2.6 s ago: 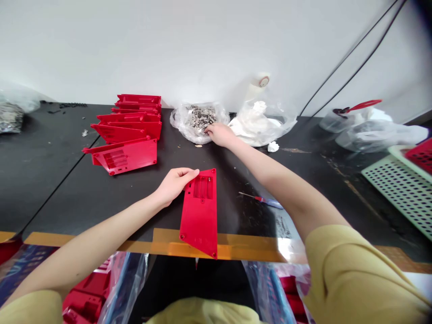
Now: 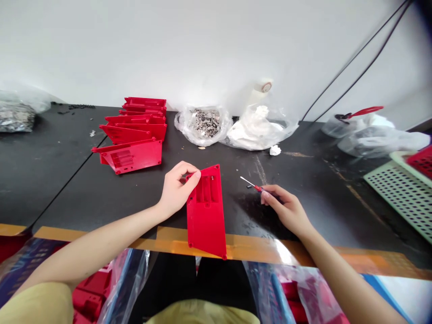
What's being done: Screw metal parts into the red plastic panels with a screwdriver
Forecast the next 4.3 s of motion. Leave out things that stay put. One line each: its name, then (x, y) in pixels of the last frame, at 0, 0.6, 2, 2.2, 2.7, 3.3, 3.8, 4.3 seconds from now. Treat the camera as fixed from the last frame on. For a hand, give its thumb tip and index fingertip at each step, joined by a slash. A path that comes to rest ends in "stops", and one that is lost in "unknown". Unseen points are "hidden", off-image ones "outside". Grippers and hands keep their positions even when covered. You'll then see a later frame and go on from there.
red plastic panel with metal contact: (207, 212) (206, 211) (211, 206) (211, 203) (211, 205) (213, 211) (216, 214) (218, 215)
red and blue screwdriver: (261, 190) (258, 192) (234, 171) (235, 176) (231, 177) (231, 184) (230, 187) (228, 195)
left hand: (199, 173)/(198, 180) (199, 172)/(198, 180) (196, 178)/(194, 183) (196, 176)/(195, 182) (194, 178)/(194, 184) (193, 181)/(193, 185) (193, 181)/(193, 186) (197, 184)/(195, 191)
right hand: (261, 193)/(258, 193) (258, 195)/(258, 196) (244, 186)/(240, 177) (245, 189)/(241, 183) (242, 187)/(237, 184) (233, 191)/(233, 193) (233, 193)/(233, 201) (231, 199)/(229, 204)

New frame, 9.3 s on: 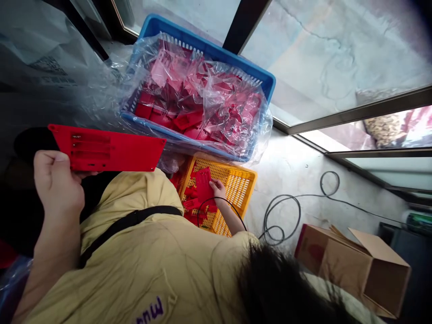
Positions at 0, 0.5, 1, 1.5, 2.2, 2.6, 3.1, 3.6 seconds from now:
red plastic panel with metal contact: (108, 149) (52, 170) outside outside (68, 187) (68, 190) (54, 198) (68, 196)
red plastic panel: (205, 187) (180, 183) (150, 189) (146, 188) (154, 185) (147, 179) (142, 185) (143, 184)
left hand: (68, 160)/(59, 158) outside outside outside (10, 194)/(12, 206) (8, 196)/(13, 208) outside (4, 203)/(0, 215)
right hand: (209, 177)/(209, 175) (179, 171)/(184, 170) (144, 178)/(153, 174) (140, 176)/(152, 173) (145, 172)/(156, 169) (144, 169)/(153, 164) (138, 172)/(150, 168) (134, 169)/(148, 166)

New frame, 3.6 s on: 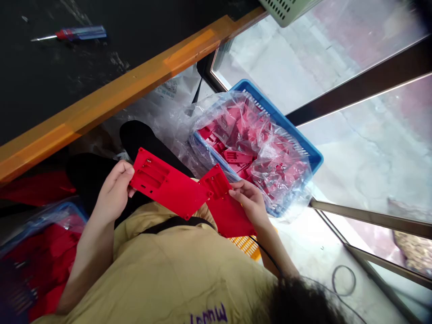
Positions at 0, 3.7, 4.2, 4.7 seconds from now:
red plastic panel with metal contact: (167, 184) (155, 158) (162, 171) (216, 183)
red plastic panel: (225, 203) (223, 197) (220, 214) (219, 225)
left hand: (132, 170)/(129, 179) (114, 141)/(115, 156) (144, 147)/(142, 159) (206, 171)/(199, 171)

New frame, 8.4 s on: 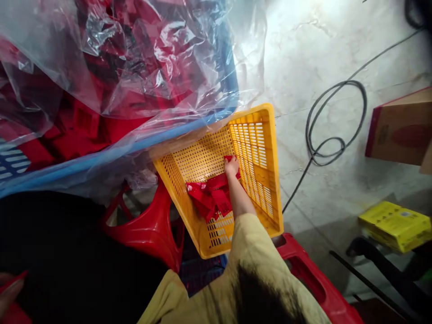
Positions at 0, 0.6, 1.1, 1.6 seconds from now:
red plastic panel: (229, 167) (202, 177) (177, 261) (127, 278)
right hand: (224, 159)/(229, 158) (218, 171)/(219, 170) (178, 213)/(178, 206) (136, 228)/(127, 231)

